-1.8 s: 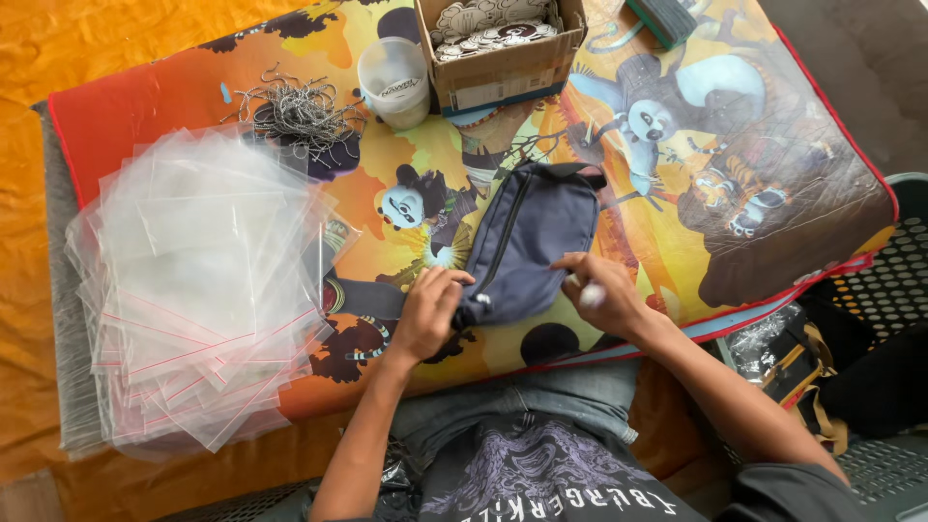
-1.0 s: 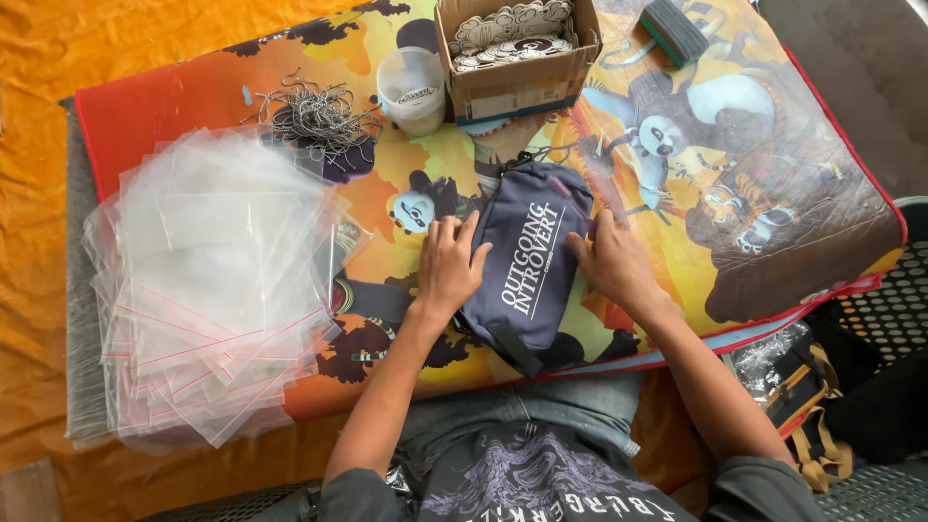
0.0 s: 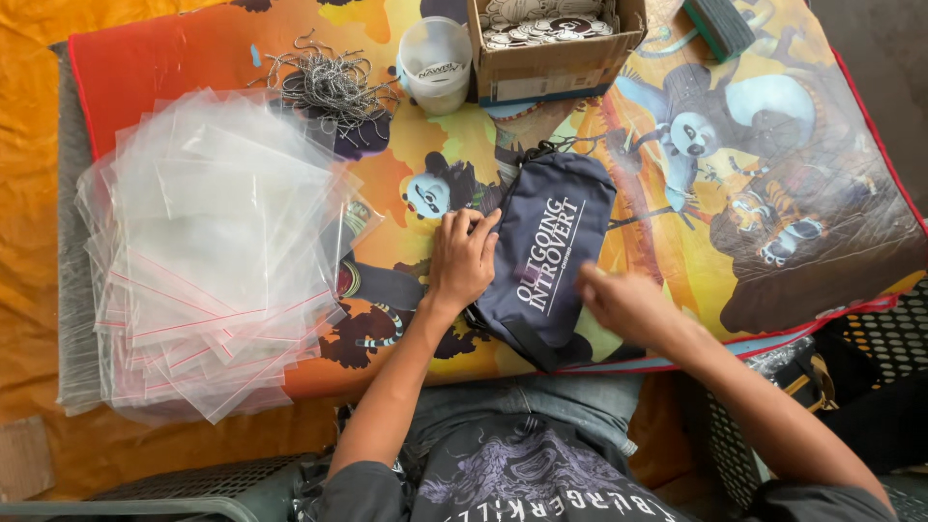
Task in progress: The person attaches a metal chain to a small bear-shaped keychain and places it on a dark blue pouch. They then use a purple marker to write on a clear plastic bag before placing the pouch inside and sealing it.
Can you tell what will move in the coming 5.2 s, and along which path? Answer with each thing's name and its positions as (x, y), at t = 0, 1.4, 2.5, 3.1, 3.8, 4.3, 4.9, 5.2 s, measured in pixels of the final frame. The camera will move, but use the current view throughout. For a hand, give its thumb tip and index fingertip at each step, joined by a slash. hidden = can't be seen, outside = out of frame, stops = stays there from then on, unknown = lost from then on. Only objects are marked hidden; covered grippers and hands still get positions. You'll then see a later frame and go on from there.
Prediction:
dark blue pouch with white lettering: (548, 252) (561, 244) (560, 244) (561, 247) (515, 228) (515, 225) (542, 222) (549, 222)
purple toothbrush: (566, 289) (553, 222) (634, 187) (611, 296) (582, 270) (648, 266) (649, 268) (537, 288)
left hand: (494, 233)/(498, 213) (507, 251)/(502, 212) (505, 253)/(517, 222) (507, 254)/(517, 225) (498, 280)/(496, 268) (523, 279)/(506, 280) (468, 283)/(443, 246) (475, 288)/(462, 263)
right hand: (586, 298)/(586, 286) (572, 233)/(572, 224) (650, 210)/(655, 207) (630, 330)/(639, 308) (571, 289)/(598, 264) (628, 274)/(644, 280) (648, 242)/(663, 262) (530, 290)/(555, 282)

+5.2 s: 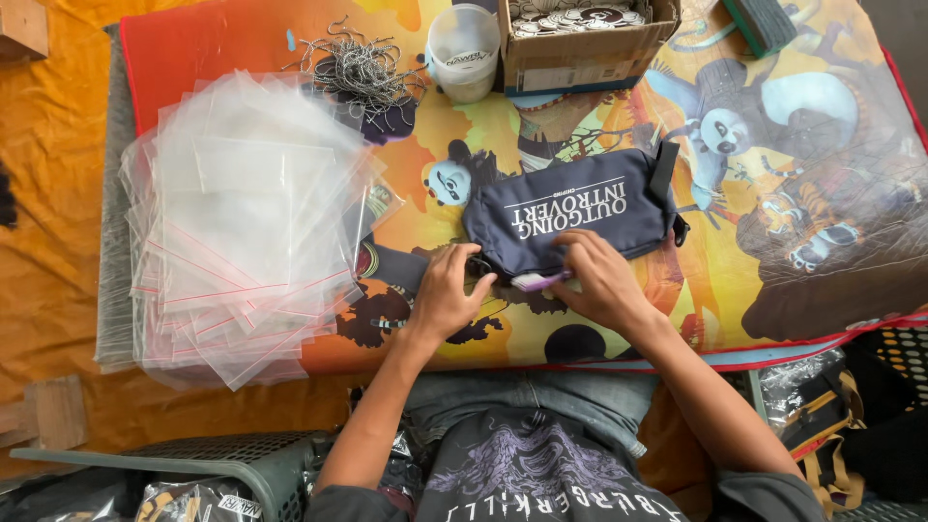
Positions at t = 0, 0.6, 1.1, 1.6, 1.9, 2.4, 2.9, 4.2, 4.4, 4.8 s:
dark blue pouch with white lettering: (570, 212) (572, 210) (580, 200) (573, 217) (571, 225) stops
purple toothbrush: (554, 278) (506, 335) (498, 320) (594, 291) (605, 278) (567, 224) (612, 129) (631, 120) stops
thin gray chain loop: hidden hidden hidden hidden hidden hidden hidden (371, 57) (396, 23) hidden
left hand: (492, 274)/(480, 249) (501, 275)/(498, 252) (509, 270)/(514, 243) (512, 256)/(505, 257) (514, 266)/(507, 266) (515, 291)/(519, 276) (505, 231)/(506, 221) (375, 145)/(379, 138) (397, 135)/(403, 127) (477, 95)/(490, 93)
right hand: (547, 280)/(572, 272) (513, 293)/(524, 301) (527, 280)/(534, 296) (561, 282)/(578, 302) (563, 283)/(586, 301) (586, 237)/(587, 248) (637, 132)/(642, 119) (379, 59)/(391, 59) (401, 0)/(398, 5) outside/(580, 7)

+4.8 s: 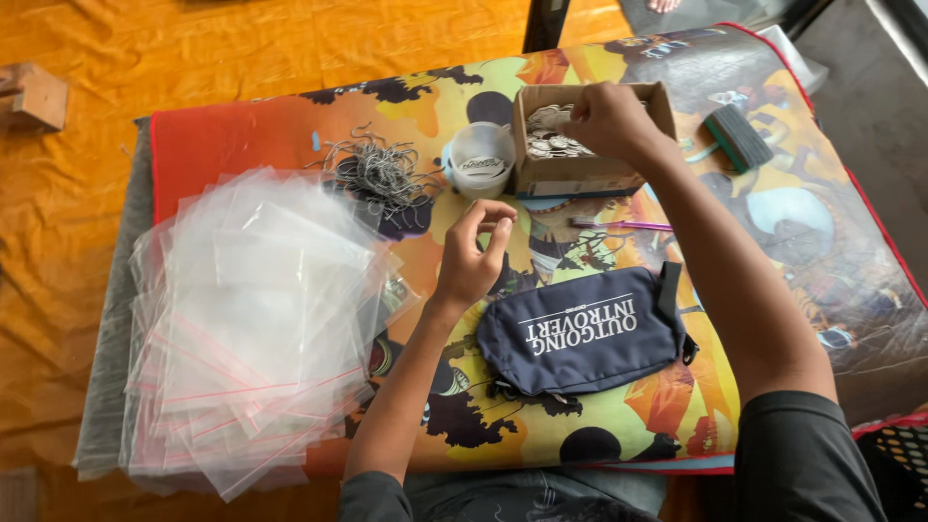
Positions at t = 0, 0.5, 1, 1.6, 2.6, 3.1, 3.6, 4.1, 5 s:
brown and white die-cut tag: hidden hidden (605, 210) (548, 379) (561, 385) (554, 383) (547, 379) (543, 375) (513, 368)
thin gray chain loop: hidden hidden hidden (592, 365) (577, 369) (569, 366) (565, 358) (566, 358) (539, 362)
left hand: (505, 221)/(516, 218) (566, 210)/(575, 210) (598, 271)/(557, 222) (560, 380)/(553, 389) (563, 382)/(550, 355) (556, 380)/(546, 350) (553, 379)/(543, 348) (552, 379)/(544, 347) (528, 379)/(546, 357)
right hand: (561, 127)/(591, 140) (616, 134)/(624, 146) (640, 177)/(631, 183) (609, 374)/(600, 351) (581, 369)/(573, 366) (575, 370)/(566, 368) (577, 371)/(572, 347) (582, 357)/(574, 352) (553, 368)/(550, 359)

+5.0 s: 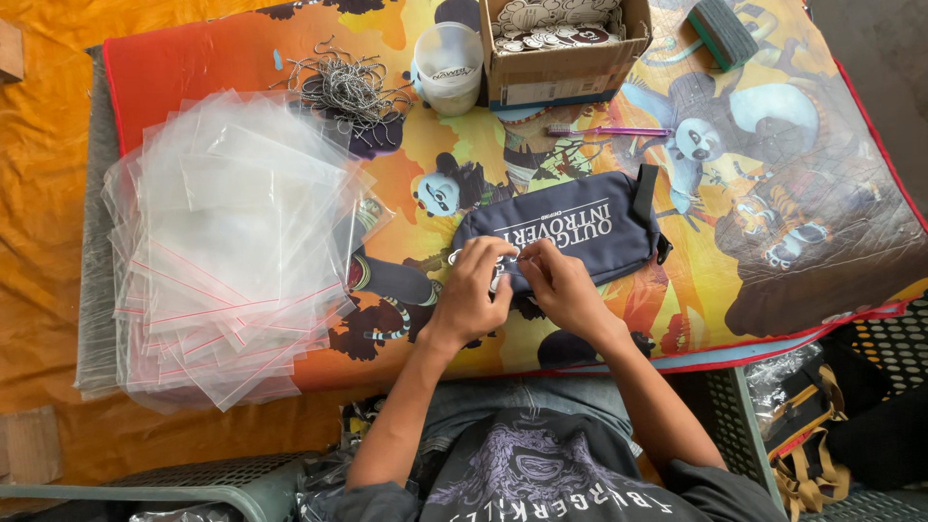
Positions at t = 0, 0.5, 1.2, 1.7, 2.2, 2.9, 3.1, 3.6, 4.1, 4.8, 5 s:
brown and white die-cut tag: (486, 267) (479, 263) (487, 268) (483, 265) (481, 257) (475, 265) (455, 276) (445, 281) (447, 273) stops
thin gray chain loop: (512, 261) (516, 265) (527, 268) (523, 289) (526, 289) (532, 279) (524, 276) (509, 264) (509, 260) stops
left hand: (502, 277)/(518, 254) (515, 282)/(523, 271) (521, 283)/(520, 279) (520, 279)/(521, 277) (526, 282)/(524, 278) (519, 287)/(525, 287) (506, 292)/(506, 289) (500, 268)/(500, 269) (500, 261)/(501, 260) (507, 257)/(511, 260) (507, 257)/(512, 260)
right hand: (527, 268)/(524, 258) (529, 271)/(522, 264) (536, 266)/(542, 258) (531, 301)/(541, 298) (532, 297)/(539, 297) (542, 281)/(549, 281) (540, 273)/(547, 271) (520, 261)/(522, 254) (520, 266)/(516, 254) (536, 260)/(524, 266) (535, 257)/(524, 264)

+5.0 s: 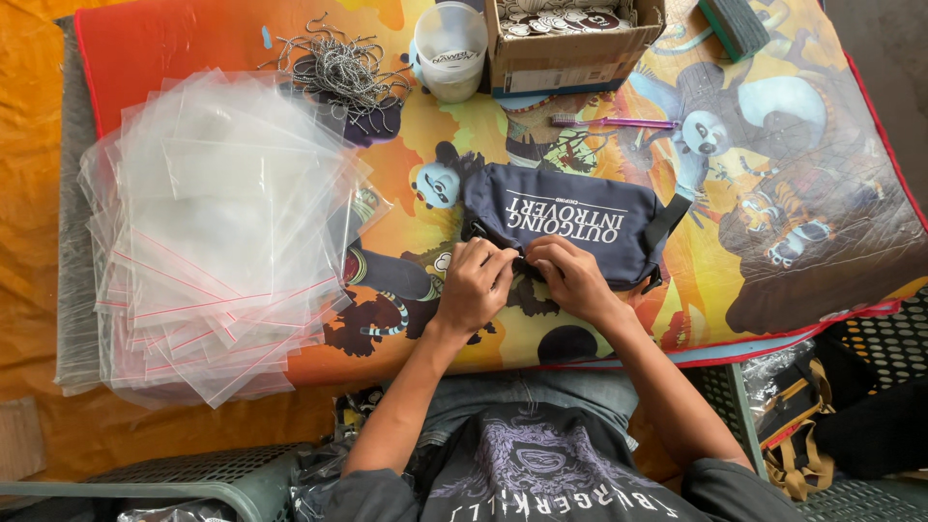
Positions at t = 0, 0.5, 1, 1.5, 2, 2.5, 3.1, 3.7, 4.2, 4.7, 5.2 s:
brown and white die-cut tag: (452, 264) (451, 265) (450, 265) (449, 269) (453, 267) (454, 270) (469, 289) stops
thin gray chain loop: (519, 255) (514, 258) (509, 258) (507, 261) (507, 261) (504, 260) (492, 276) (498, 273) (490, 271) stops
left hand: (510, 253)/(516, 257) (503, 256)/(509, 257) (498, 257)/(508, 259) (511, 268)/(504, 265) (503, 257)/(500, 266) (500, 255)/(498, 266) (467, 278)/(486, 273) (494, 280)/(494, 281) (490, 273)/(487, 267) (485, 275)/(489, 269) (485, 275)/(479, 271)
right hand: (539, 253)/(527, 261) (531, 258)/(522, 260) (525, 259)/(515, 260) (516, 256)/(514, 252) (519, 271)/(522, 272) (513, 269)/(514, 271) (506, 272)/(510, 274) (504, 266)/(505, 267) (496, 269)/(497, 268) stops

